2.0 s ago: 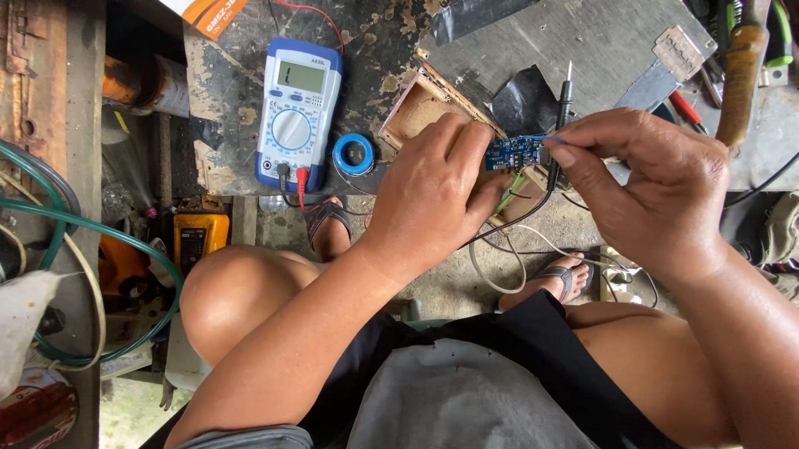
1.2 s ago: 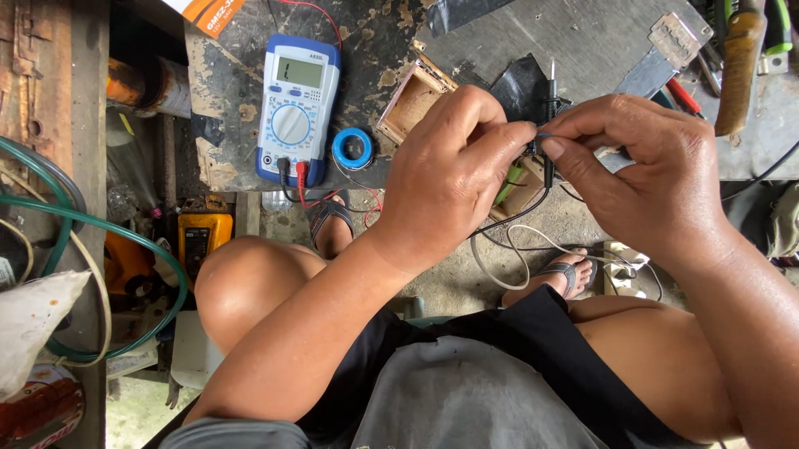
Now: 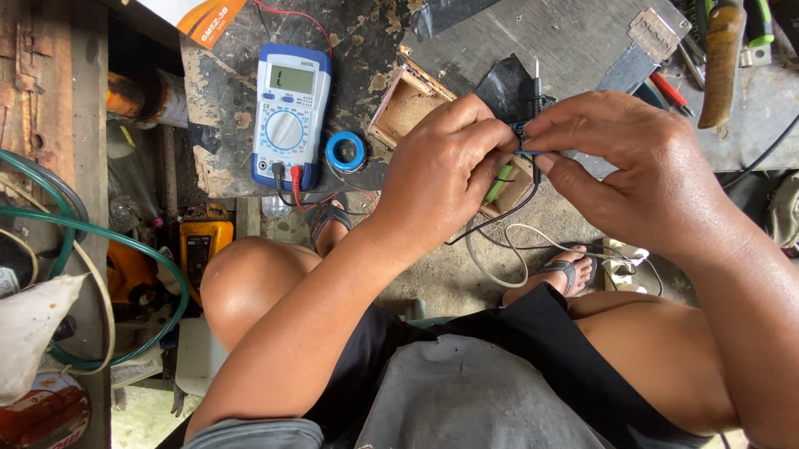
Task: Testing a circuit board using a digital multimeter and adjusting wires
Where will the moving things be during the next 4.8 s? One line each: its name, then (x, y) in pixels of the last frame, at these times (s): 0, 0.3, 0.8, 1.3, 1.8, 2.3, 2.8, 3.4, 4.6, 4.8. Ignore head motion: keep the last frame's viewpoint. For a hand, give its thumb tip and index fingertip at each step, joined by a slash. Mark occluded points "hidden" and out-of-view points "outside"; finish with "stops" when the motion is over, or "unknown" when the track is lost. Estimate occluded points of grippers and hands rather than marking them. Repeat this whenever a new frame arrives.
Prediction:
left hand: (499, 159)/(504, 154) (498, 155)/(499, 152) (495, 153)/(500, 147) (496, 157)/(498, 150) (498, 152)/(498, 146) (499, 154)/(498, 152) (496, 157)/(499, 149) (493, 161)/(497, 150) (498, 168)/(510, 135) (497, 168)/(510, 136)
right hand: (552, 166)/(534, 153) (554, 168)/(548, 155) (560, 163)/(550, 147) (560, 154)/(546, 148) (550, 155)/(545, 150) (572, 151)/(557, 143) (551, 161)/(534, 151) (555, 157)/(539, 158) (562, 151)/(552, 146) (565, 149)/(554, 144)

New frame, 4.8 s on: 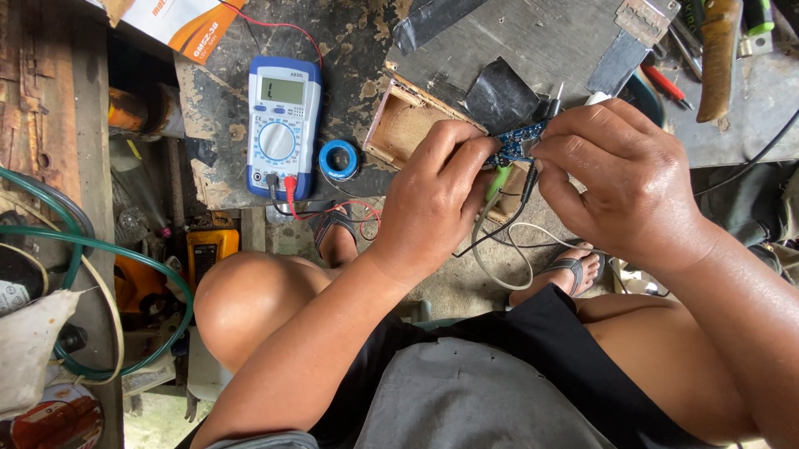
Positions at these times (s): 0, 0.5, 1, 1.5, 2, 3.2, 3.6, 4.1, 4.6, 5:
small blue circuit board: (518, 141) (511, 138) (514, 142) (512, 140) (506, 143) (508, 146) (495, 135) (489, 147) stops
short blue wire: (526, 160) (526, 155) (527, 163) (527, 171) (530, 147) (545, 113) (532, 130) (526, 124) (531, 123) (526, 129)
left hand: (485, 178)/(495, 148) (479, 174)/(486, 148) (477, 171)/(480, 147) (476, 171)/(482, 145) (476, 171)/(481, 146) (475, 189)/(486, 148) (469, 161)/(466, 160) (478, 191)/(473, 184) stops
right hand: (552, 158)/(540, 154) (554, 152)/(550, 152) (563, 151)/(564, 149) (534, 180)/(541, 167) (541, 163)/(548, 158) (551, 138)/(561, 136) (538, 152)/(550, 149) stops

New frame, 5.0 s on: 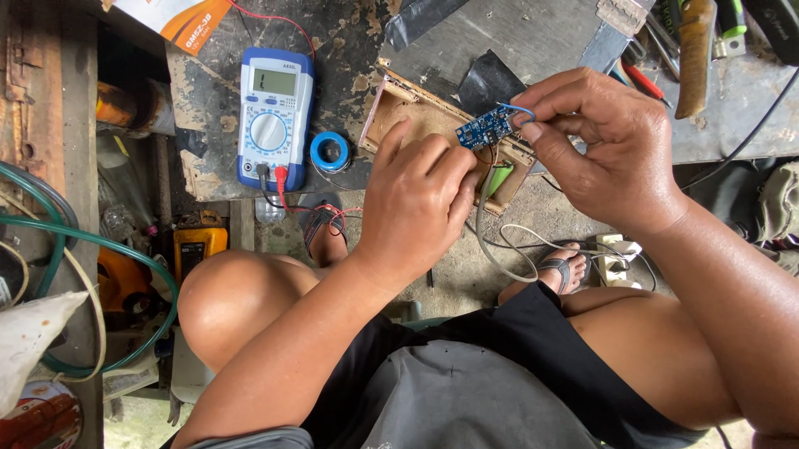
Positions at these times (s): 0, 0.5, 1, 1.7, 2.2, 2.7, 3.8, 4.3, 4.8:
small blue circuit board: (487, 128) (508, 126) (506, 118) (522, 132) (500, 149) (511, 146) (493, 132) (481, 122) hidden
short blue wire: (518, 109) (518, 117) (517, 136) (515, 126) (522, 116) (489, 112) (451, 114) hidden hidden
open wooden box with green battery: (447, 141) (442, 145) (442, 145) (442, 145) (442, 145) (442, 145) (429, 138) (425, 148) (422, 157)
left hand: (469, 170)/(468, 168) (493, 132)/(498, 113) (500, 146)/(506, 135) (506, 146)/(502, 147) (495, 137)/(496, 133) (471, 140)/(466, 145) (448, 133)/(449, 130) unknown
right hand: (527, 131)/(536, 128) (532, 139)/(534, 129) (530, 143)/(526, 139) (534, 132)/(536, 124) (511, 157)/(517, 151) (541, 165)/(532, 135) (505, 144)/(513, 124) (503, 133)/(526, 122) (513, 109)/(543, 123)

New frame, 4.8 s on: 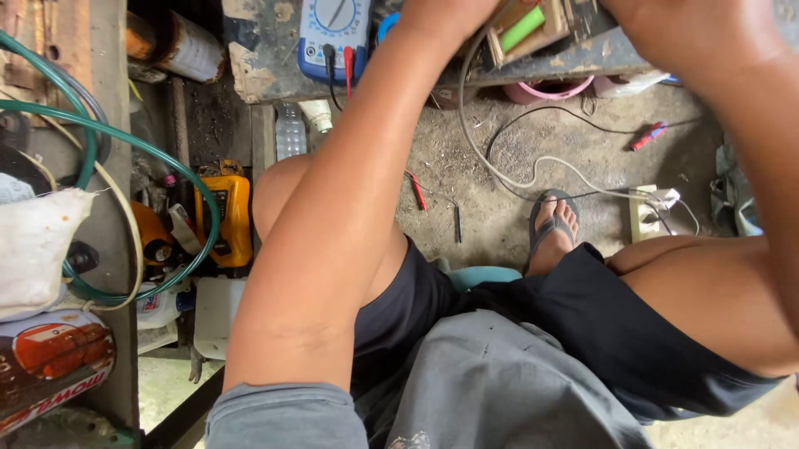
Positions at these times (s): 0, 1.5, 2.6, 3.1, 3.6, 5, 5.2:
open wooden box with green battery: (518, 19) outside stops
right hand: (593, 0)/(627, 12) outside outside outside outside outside outside

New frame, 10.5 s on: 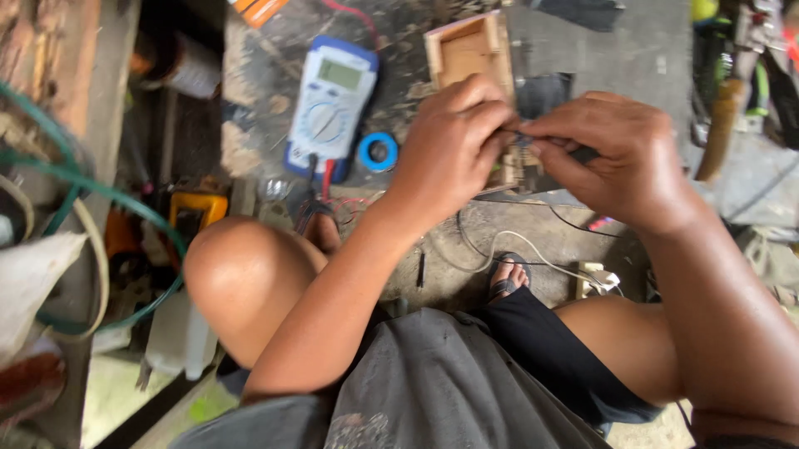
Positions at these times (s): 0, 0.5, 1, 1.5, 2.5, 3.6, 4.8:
small blue circuit board: (521, 137) (554, 133) (522, 124) (515, 120) stops
left hand: (504, 130)/(508, 133) (528, 130)/(542, 122) (497, 153)/(504, 142) (507, 164)/(501, 161) stops
right hand: (540, 148)/(530, 126) (573, 141)/(565, 125) (552, 144)/(545, 124) stops

